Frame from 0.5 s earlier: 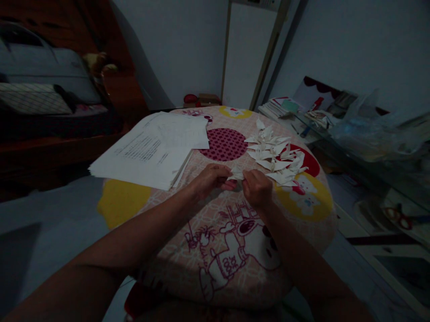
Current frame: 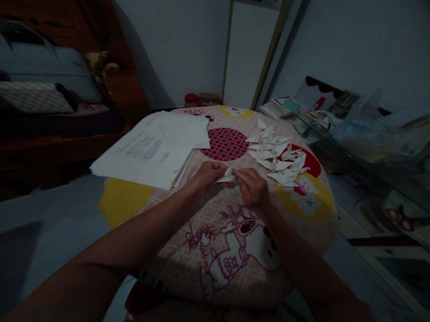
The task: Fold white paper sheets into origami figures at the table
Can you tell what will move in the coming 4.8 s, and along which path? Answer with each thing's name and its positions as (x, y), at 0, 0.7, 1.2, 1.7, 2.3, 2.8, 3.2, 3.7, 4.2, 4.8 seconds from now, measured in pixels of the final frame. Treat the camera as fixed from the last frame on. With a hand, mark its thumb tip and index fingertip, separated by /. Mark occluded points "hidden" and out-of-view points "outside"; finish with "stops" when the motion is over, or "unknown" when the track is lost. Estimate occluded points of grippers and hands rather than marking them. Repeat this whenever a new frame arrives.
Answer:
white origami paper crane: (228, 176) (230, 177) (236, 173) (241, 172) (243, 175) (245, 175) (245, 174) (246, 175) (244, 174) (241, 172)
left hand: (234, 172)/(231, 173) (238, 171)/(230, 178) (241, 176)/(234, 176) (242, 178)/(235, 177) (244, 180)/(234, 183) (245, 179)/(234, 183) (245, 176)/(233, 183) (246, 176)/(235, 185) (244, 170)/(236, 182) (240, 167)/(231, 177)
right hand: (242, 181)/(230, 172) (232, 183)/(231, 170) (245, 175)/(240, 181) (247, 173)/(247, 182) (247, 173)/(247, 181) (246, 172)/(246, 178) (246, 170)/(248, 180) (247, 167)/(248, 181) (247, 164)/(252, 182) (246, 163)/(250, 180)

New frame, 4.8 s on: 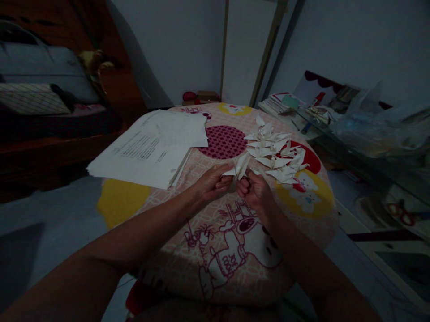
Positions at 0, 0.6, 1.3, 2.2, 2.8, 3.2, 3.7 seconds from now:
white origami paper crane: (239, 170) (237, 172) (232, 177) (236, 194) (238, 187) (239, 179) (239, 180)
left hand: (238, 165)/(229, 175) (234, 159)/(226, 179) (227, 178)/(223, 182) (234, 190)/(227, 194) (239, 183)/(230, 189) (240, 176)/(234, 183) (242, 175)/(236, 181)
right hand: (244, 160)/(248, 178) (245, 164)/(245, 179) (241, 176)/(242, 179) (235, 188)/(238, 192) (239, 189)/(239, 191) (243, 177)/(242, 183) (240, 177)/(240, 182)

